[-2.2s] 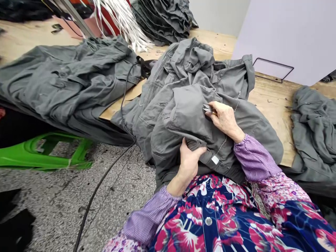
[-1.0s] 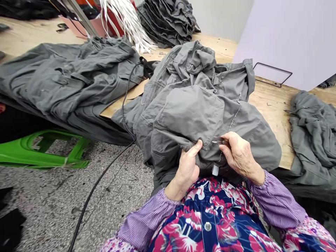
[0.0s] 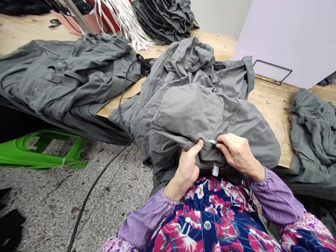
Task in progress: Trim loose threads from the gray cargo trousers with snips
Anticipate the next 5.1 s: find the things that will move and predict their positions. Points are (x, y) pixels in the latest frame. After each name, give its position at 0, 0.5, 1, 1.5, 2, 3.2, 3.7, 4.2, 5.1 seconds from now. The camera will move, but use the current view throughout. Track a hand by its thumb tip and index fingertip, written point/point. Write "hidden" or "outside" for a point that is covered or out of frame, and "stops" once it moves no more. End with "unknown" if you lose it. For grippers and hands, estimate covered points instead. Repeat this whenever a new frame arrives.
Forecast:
small metal thread snips: (215, 142) (215, 144) (197, 144) (183, 130) (184, 126) (174, 136) (175, 136) (175, 142) (176, 140)
left hand: (203, 139)/(200, 136) (203, 140)/(201, 136) (202, 153)/(199, 147) (165, 141)/(161, 132) (166, 145)/(164, 141) (167, 147)/(167, 139) (168, 148)/(167, 140) (167, 150)/(167, 145) (172, 149)/(171, 145)
right hand: (218, 146)/(218, 146) (218, 148)/(217, 148) (202, 143)/(197, 146) (177, 134)/(169, 126) (179, 131)/(177, 126) (177, 140)/(177, 139) (177, 139)/(178, 139) (178, 145)/(180, 144) (180, 142)/(181, 144)

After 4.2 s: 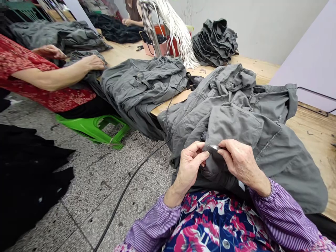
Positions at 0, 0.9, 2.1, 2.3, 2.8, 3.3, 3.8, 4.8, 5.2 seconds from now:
gray cargo trousers: (252, 146) (254, 145) (255, 143) (253, 143) (250, 161) (242, 159) (245, 162) (250, 164) (248, 163)
small metal thread snips: (216, 148) (219, 146) (232, 152) (234, 155) (240, 130) (250, 118) (252, 125) (255, 139) (259, 140)
left hand: (210, 153)/(209, 149) (216, 153)/(214, 150) (205, 126)/(202, 126) (224, 119)/(216, 121) (245, 165)/(246, 173) (234, 159)/(225, 160) (231, 162)/(231, 169) (223, 154)/(215, 147) (232, 140)/(233, 134)
right hand: (219, 151)/(219, 151) (223, 149)/(222, 151) (229, 154)/(231, 140) (233, 155)/(233, 144) (234, 133)/(240, 128) (240, 126)/(244, 129) (243, 130)/(244, 134) (248, 136)/(249, 140) (255, 144)/(252, 137)

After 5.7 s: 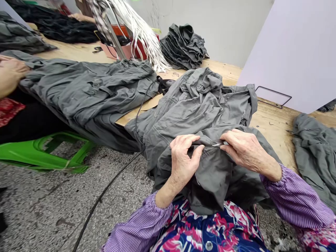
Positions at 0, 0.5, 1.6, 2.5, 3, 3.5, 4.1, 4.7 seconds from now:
gray cargo trousers: (215, 165) (215, 163) (217, 165) (219, 160) (215, 161) (201, 129) (203, 124) (205, 129)
small metal thread snips: (219, 144) (230, 136) (223, 151) hidden hidden hidden (293, 129) (221, 108)
left hand: (202, 146)/(200, 139) (204, 148)/(201, 141) (203, 148)/(199, 142) (190, 174)/(207, 181) unknown
right hand: (221, 147)/(223, 145) (232, 140)/(230, 139) (227, 155)/(227, 155) (288, 175)/(276, 160) (302, 170)/(297, 164) (258, 114)/(254, 119) (276, 126)/(278, 134) (213, 109)/(215, 110)

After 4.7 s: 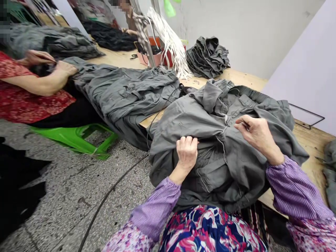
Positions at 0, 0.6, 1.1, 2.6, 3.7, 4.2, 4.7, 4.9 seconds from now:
gray cargo trousers: (223, 143) (223, 144) (220, 138) (220, 139) (223, 138) (216, 115) (222, 124) (224, 120)
small metal thread snips: (245, 125) (229, 129) (222, 97) (223, 113) (278, 115) outside (303, 146) (286, 148)
left hand: (198, 142)/(197, 142) (181, 132)/(183, 136) (175, 141)/(174, 148) (202, 84)/(202, 85) (208, 102)/(217, 99) unknown
right hand: (236, 125)/(237, 126) (225, 130)/(228, 134) (214, 98)/(218, 90) (225, 114)/(223, 113) (269, 115)/(275, 118) (333, 130)/outside (305, 89)/(299, 92) (269, 124)/(267, 122)

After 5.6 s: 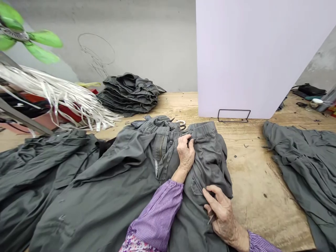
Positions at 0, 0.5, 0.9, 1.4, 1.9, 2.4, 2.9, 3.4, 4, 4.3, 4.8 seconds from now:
gray cargo trousers: (155, 185) (153, 180) (153, 181) (149, 193) (156, 195) (163, 206) (155, 219) (150, 220) (155, 216) (157, 214) (162, 205)
small metal thread snips: (212, 218) (231, 164) (228, 168) (225, 174) (246, 150) (206, 174) (166, 185) (177, 169) (169, 175) (190, 146) (203, 165)
left hand: (192, 139)/(192, 135) (205, 134)/(199, 137) (205, 138)/(197, 140) (188, 130)/(183, 132) (204, 188)/(204, 193) (162, 174)/(159, 178) (154, 173)/(152, 179) (151, 177)/(148, 182) (154, 177)/(150, 182) (159, 177)/(159, 176) (180, 164)/(181, 165)
right hand: (210, 205)/(203, 189) (220, 162)/(216, 160) (209, 136)/(208, 140) (219, 173)/(225, 172) (241, 148)/(244, 154) (196, 175)/(196, 171) (167, 179)/(158, 179) (167, 169)/(172, 174) (168, 176)/(172, 176) (182, 153)/(185, 140) (210, 165)/(205, 167)

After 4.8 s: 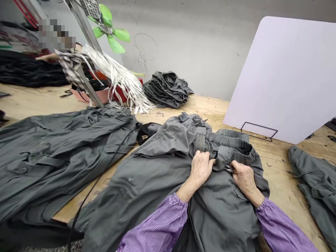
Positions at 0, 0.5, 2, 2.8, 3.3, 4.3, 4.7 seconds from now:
gray cargo trousers: (189, 193) (190, 186) (188, 184) (185, 185) (185, 185) (191, 179) (194, 178)
small metal thread snips: (230, 169) (230, 169) (227, 150) (229, 161) (235, 162) (240, 155) (219, 133)
left hand: (212, 160)/(212, 161) (224, 158)/(220, 163) (219, 152)/(216, 153) (218, 163)/(221, 167) (219, 163)/(221, 167) (213, 136)/(210, 139) (197, 134)/(192, 129)
right hand: (237, 171)/(233, 171) (235, 170)/(231, 170) (227, 153)/(226, 151) (231, 165)/(236, 168) (236, 166)/(237, 167) (240, 158)/(239, 155) (218, 135)/(218, 133)

